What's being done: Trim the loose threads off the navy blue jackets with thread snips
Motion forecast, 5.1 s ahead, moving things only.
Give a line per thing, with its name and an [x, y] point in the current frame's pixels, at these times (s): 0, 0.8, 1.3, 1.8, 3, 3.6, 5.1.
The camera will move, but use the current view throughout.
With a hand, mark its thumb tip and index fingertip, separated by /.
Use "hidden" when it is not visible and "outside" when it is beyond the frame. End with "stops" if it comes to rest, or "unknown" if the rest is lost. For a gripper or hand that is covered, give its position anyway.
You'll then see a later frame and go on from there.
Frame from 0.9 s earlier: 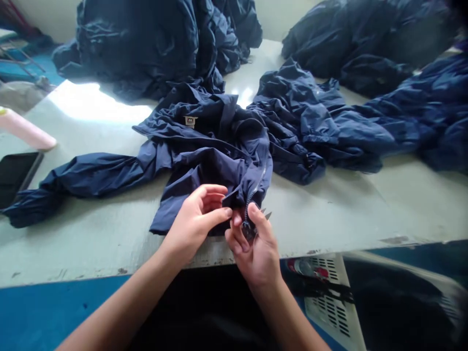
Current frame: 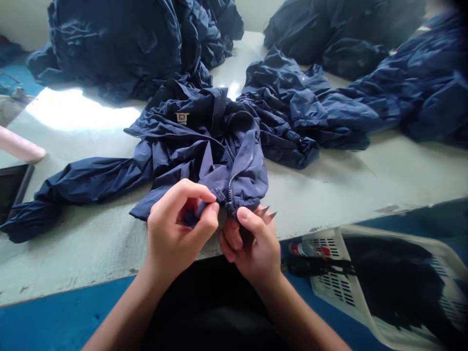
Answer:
navy blue jacket: [205, 156] [202, 152] [200, 157] [196, 159] [234, 209] [209, 212] [275, 195]
metal thread snips: [262, 216] [257, 214] [261, 214] [262, 222] [354, 294] [301, 182] [327, 285]
left hand: [211, 205]/[215, 205] [212, 214]/[217, 212] [217, 213]/[216, 206] [216, 225]/[220, 222] [247, 201]/[242, 212] [197, 88]/[195, 105] [249, 272]/[263, 228]
right hand: [238, 209]/[238, 231] [233, 205]/[235, 229] [235, 203]/[240, 236] [235, 208]/[239, 239] [297, 258]/[311, 278] [254, 184]/[259, 188] [280, 248]/[294, 232]

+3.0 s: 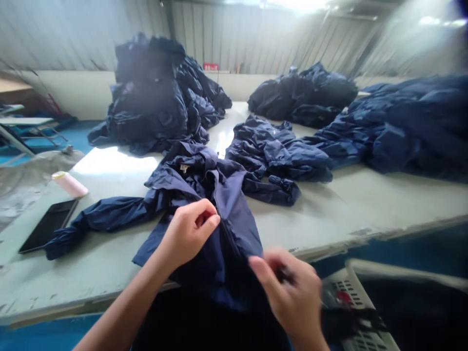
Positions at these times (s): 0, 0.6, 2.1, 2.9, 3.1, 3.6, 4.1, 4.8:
navy blue jacket: [208, 219] [195, 223] [233, 211] outside outside hidden hidden hidden
metal thread snips: [285, 275] [246, 202] [270, 271] [402, 345] outside [275, 222] hidden hidden
left hand: [217, 215]/[215, 222] [190, 156]/[189, 163] [225, 274]/[231, 236] outside [402, 347]/outside [260, 235]/[265, 236] [171, 145]/[168, 140] [160, 139]/[157, 135]
right hand: [251, 253]/[263, 270] [219, 203]/[226, 207] [241, 247]/[254, 240] outside [417, 332]/[396, 321] [260, 220]/[256, 219] [164, 142]/[166, 137] [177, 140]/[179, 136]

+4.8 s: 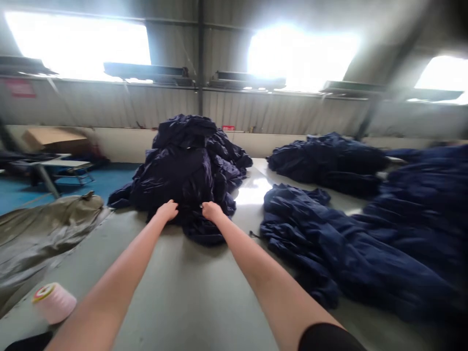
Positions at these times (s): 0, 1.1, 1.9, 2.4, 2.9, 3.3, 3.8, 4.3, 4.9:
navy blue jacket: [186, 193] [194, 199] outside [223, 304] [231, 325] [233, 320] [240, 327] [225, 325] [225, 321]
metal thread snips: hidden [222, 213] hidden hidden [270, 308] [262, 316] [251, 327] [241, 349] [242, 342]
right hand: [201, 215]/[203, 209] [215, 218]/[216, 212] outside/[231, 348] [245, 285]/[246, 275] [271, 318]/[261, 314] [294, 273]/[290, 272] [229, 319]/[239, 337] outside/[235, 349] outside/[219, 319]

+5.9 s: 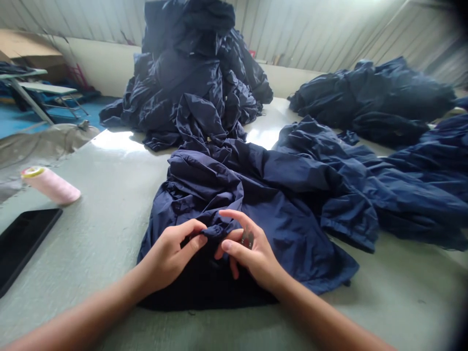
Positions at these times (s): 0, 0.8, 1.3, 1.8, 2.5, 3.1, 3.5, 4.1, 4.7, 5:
metal thread snips: [247, 240] [238, 238] [240, 243] [244, 238] [237, 237] [216, 241] [214, 242] [215, 242] [214, 240] [220, 236]
left hand: [206, 236]/[210, 240] [211, 236]/[199, 253] [209, 234]/[198, 252] [217, 259]/[219, 234] [206, 245]/[197, 252] [205, 240]/[192, 245] stops
right hand: [219, 241]/[218, 223] [218, 233]/[218, 238] [216, 246]/[214, 249] [217, 244]/[217, 260] [225, 246]/[223, 241] [212, 244]/[212, 256] [210, 244]/[209, 255] [212, 245]/[211, 256] [213, 242]/[210, 251] [218, 240]/[216, 245]

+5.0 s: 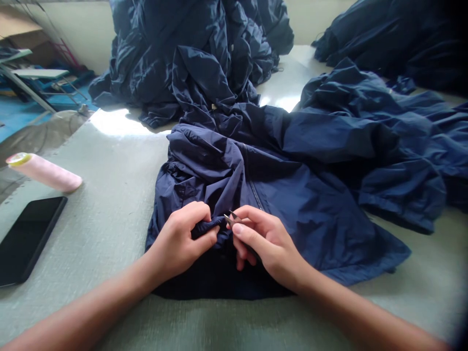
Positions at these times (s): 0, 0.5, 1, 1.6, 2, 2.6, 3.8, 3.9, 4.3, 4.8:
navy blue jacket: [260, 200] [257, 200] [256, 198] [258, 202] [255, 206] [255, 202] [252, 197] stops
metal thread snips: [234, 220] [244, 228] [242, 225] [230, 227] [227, 229] [228, 232] [266, 202] [281, 221] [261, 217] [262, 210]
left hand: [215, 226]/[204, 231] [216, 234]/[209, 240] [214, 227]/[210, 232] [213, 224]/[201, 231] [210, 230]/[202, 232] [211, 230]/[203, 232] [215, 211]/[202, 228] [213, 209]/[194, 230] [218, 225]/[218, 212] [226, 241]/[234, 235]
right hand: [232, 226]/[230, 230] [228, 229]/[236, 241] [244, 225]/[234, 241] [224, 240]/[224, 241] [222, 238]/[224, 242] [223, 239]/[221, 243] [251, 207]/[257, 218] [247, 223]/[267, 234] [232, 223]/[260, 234] [236, 227]/[259, 227]

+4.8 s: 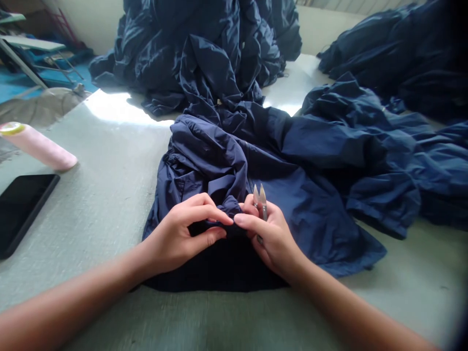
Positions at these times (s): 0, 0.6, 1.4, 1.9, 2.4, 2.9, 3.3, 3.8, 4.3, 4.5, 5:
navy blue jacket: [249, 193] [251, 202] [253, 196] [253, 196] [253, 200] [256, 200] [255, 200] [255, 197] [262, 196] [257, 198] [252, 197]
metal thread snips: [260, 205] [272, 201] [271, 213] [268, 206] [259, 218] [277, 199] [282, 202] [278, 198] [279, 203] [277, 252] [258, 226]
left hand: [223, 231]/[232, 226] [220, 235]/[226, 231] [226, 237]/[219, 219] [223, 216]/[215, 226] [221, 210]/[199, 233] [222, 217]/[218, 207] [227, 227]/[213, 223] [219, 216]/[217, 231] [217, 220]/[207, 213] [217, 234]/[216, 218] [228, 245]/[225, 206]
right hand: [234, 219]/[255, 221] [243, 221]/[269, 220] [248, 234]/[270, 237] [233, 220]/[264, 232] [227, 232]/[262, 238] [243, 209]/[266, 221] [247, 202]/[267, 222] [242, 204]/[271, 218] [244, 202]/[271, 219] [240, 226]/[262, 247] [225, 240]/[263, 244]

